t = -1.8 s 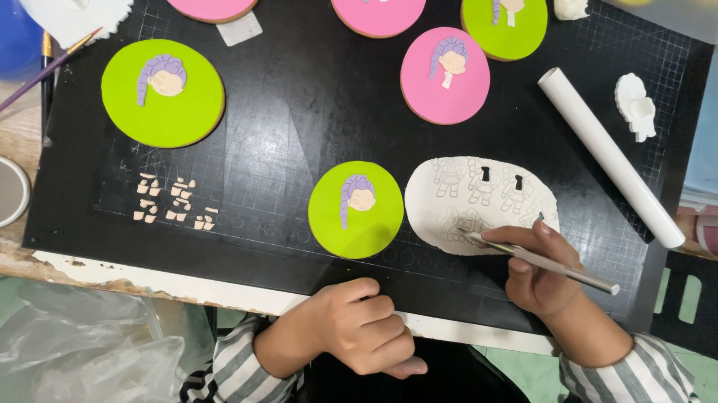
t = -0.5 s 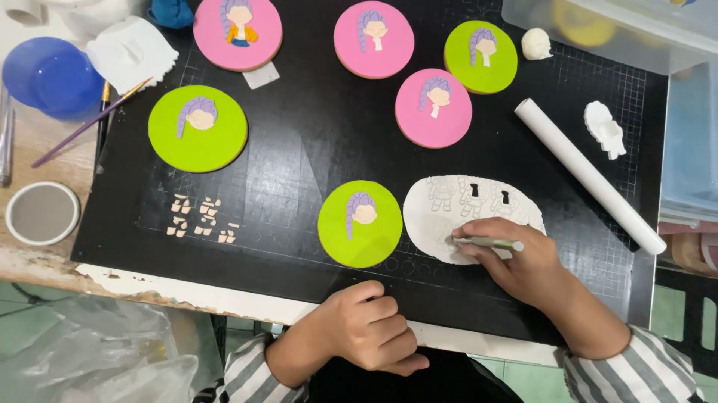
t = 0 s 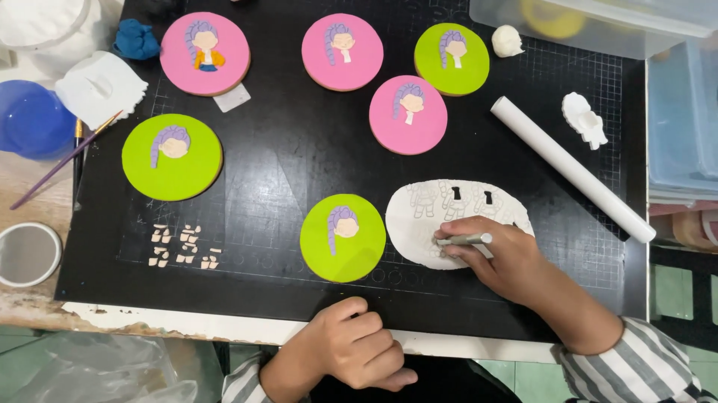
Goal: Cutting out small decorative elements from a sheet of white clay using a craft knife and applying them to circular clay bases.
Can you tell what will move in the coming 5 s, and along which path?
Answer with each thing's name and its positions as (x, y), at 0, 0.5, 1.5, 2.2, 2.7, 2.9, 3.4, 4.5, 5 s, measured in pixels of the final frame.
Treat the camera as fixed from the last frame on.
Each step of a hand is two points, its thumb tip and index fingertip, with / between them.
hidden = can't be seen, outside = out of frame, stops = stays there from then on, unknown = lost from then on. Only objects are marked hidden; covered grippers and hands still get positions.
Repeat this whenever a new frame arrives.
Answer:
silver craft knife: (462, 240) (461, 237) (471, 217) (475, 209) (608, 257) (561, 259) (527, 269) stops
left hand: (420, 375)/(380, 353) (421, 375)/(380, 355) (421, 375)/(380, 354) (419, 376)/(379, 355) (420, 376)/(375, 357) (419, 383)/(376, 362) (409, 381)/(371, 359) stops
right hand: (450, 251)/(447, 231) (449, 248)/(447, 230) (455, 232)/(458, 212) (457, 221)/(462, 205) (576, 243)/(588, 242) (536, 250)/(550, 249) (492, 254)/(515, 256) stops

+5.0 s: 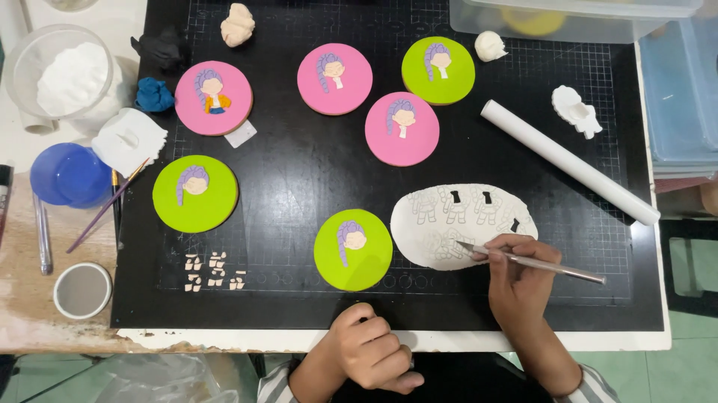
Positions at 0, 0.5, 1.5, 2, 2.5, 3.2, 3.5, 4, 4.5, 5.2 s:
silver craft knife: (530, 261) (524, 259) (523, 257) (529, 250) (532, 248) (530, 244) (530, 245) (538, 257) (466, 281) (417, 283)
small white clay cutout: hidden hidden hidden hidden hidden hidden hidden (458, 253) (379, 271) (384, 271)
left hand: (423, 379)/(391, 357) (425, 380)/(391, 360) (435, 383)/(402, 360) (453, 284)/(439, 262) (451, 254)/(452, 243) (453, 250)/(452, 239) (453, 253)/(452, 240) (449, 259)/(449, 252) (364, 300)/(322, 258) (373, 301)/(339, 244)
right hand: (495, 253)/(518, 252) (491, 252)/(511, 250) (491, 249)/(511, 247) (495, 245)/(517, 243) (494, 239)/(515, 238) (494, 241)/(517, 237) (495, 244)/(516, 239) (508, 253)/(526, 249) (443, 279)/(457, 267) (401, 293)/(405, 289)

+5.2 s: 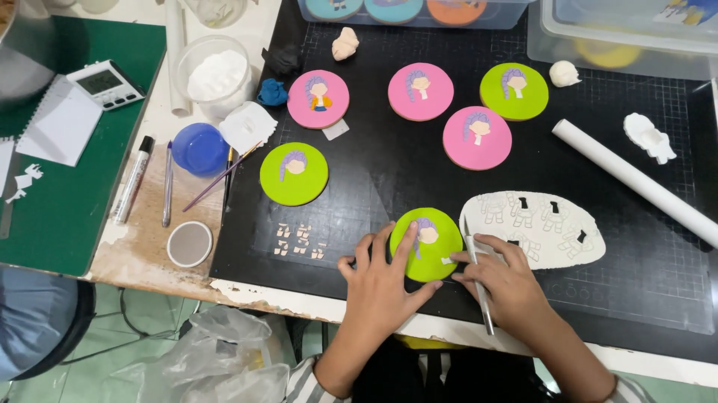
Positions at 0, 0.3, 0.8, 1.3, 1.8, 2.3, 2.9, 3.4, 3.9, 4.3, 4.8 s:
silver craft knife: (478, 275) (470, 274) (468, 276) (456, 275) (462, 277) (456, 272) (455, 269) (454, 266) (467, 266) (456, 273) (452, 275)
small white clay cutout: (447, 261) (446, 268) (443, 271) (431, 271) (431, 271) (429, 266) (429, 261) (429, 256) (429, 256) (428, 259) (426, 262)
left hand: (438, 282)/(414, 225) (443, 298)/(410, 243) (443, 301)/(410, 249) (442, 300)/(411, 249) (445, 301)/(421, 271) (444, 298)/(420, 266) (442, 298)/(421, 262) (444, 296)/(421, 259) (441, 292)/(420, 254) stops
right hand: (461, 283)/(466, 279) (458, 278)/(454, 276) (449, 279)/(456, 282) (436, 285)/(440, 274) (446, 287)/(446, 281) (437, 279)/(448, 276) (437, 277)/(444, 270) (436, 271)/(445, 268) (435, 282)/(456, 268) (430, 286)/(449, 276) (428, 290)/(444, 277)

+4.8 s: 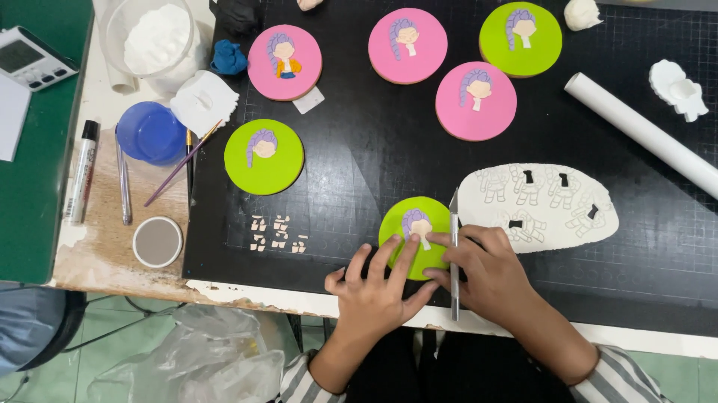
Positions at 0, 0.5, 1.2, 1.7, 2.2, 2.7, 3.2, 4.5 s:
silver craft knife: (454, 255) (455, 259) (531, 239) (514, 232) (510, 228) stops
left hand: (439, 281)/(412, 237) (435, 290)/(403, 244) (444, 286)/(412, 239) (449, 275)/(422, 252) (446, 272)/(422, 243) stops
right hand: (428, 272)/(446, 259) (431, 275)/(448, 267) (538, 227)/(496, 242) (485, 222)/(489, 224) (475, 233)/(494, 228) (473, 234)/(491, 229) stops

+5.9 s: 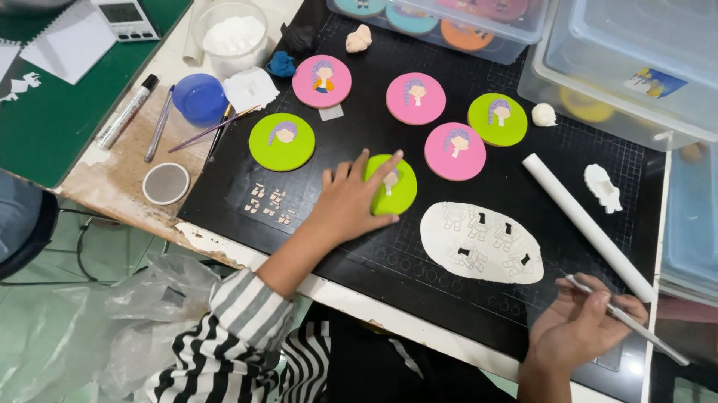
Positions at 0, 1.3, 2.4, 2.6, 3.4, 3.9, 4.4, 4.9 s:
silver craft knife: (623, 317) (610, 316) (666, 243) (653, 248) (532, 205) (523, 198) (520, 194) (517, 196)
green disc with purple-haired figure: (389, 185) (405, 150) stops
green disc with purple-haired figure: (282, 142) (283, 131) (371, 221) stops
small white clay cutout: (388, 190) (408, 154) stops
left hand: (399, 219)/(401, 154) (311, 157)/(294, 85) (389, 255)/(370, 192) (396, 255)/(363, 192) stops
right hand: (603, 290)/(619, 299) (592, 293)/(606, 298) (628, 219)/(651, 225) (628, 226)/(635, 228) (499, 200)/(508, 200) (490, 198)/(503, 188) (489, 197)/(499, 188) (486, 197)/(496, 188)

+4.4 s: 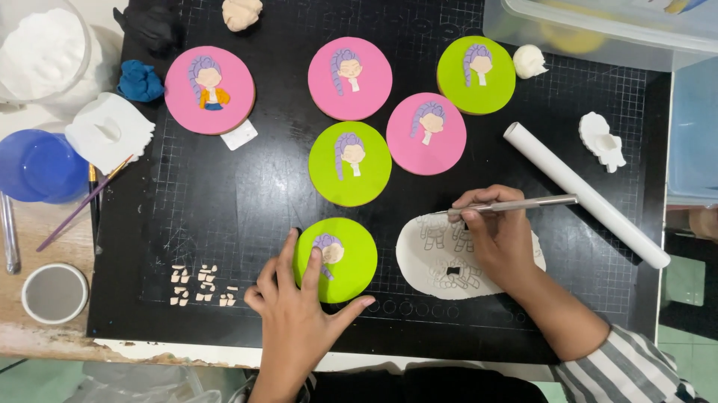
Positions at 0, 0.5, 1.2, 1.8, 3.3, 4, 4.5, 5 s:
silver craft knife: (508, 205) (506, 208) (508, 211) (510, 211) (498, 236) (513, 226) (501, 227) (498, 231)
right hand: (469, 211)/(481, 199) (466, 213)/(477, 201) (469, 215)/(483, 203) (471, 215)/(485, 205) (459, 224)/(467, 222) (478, 223)/(501, 216) (469, 227)/(487, 219) (466, 230)/(484, 221)

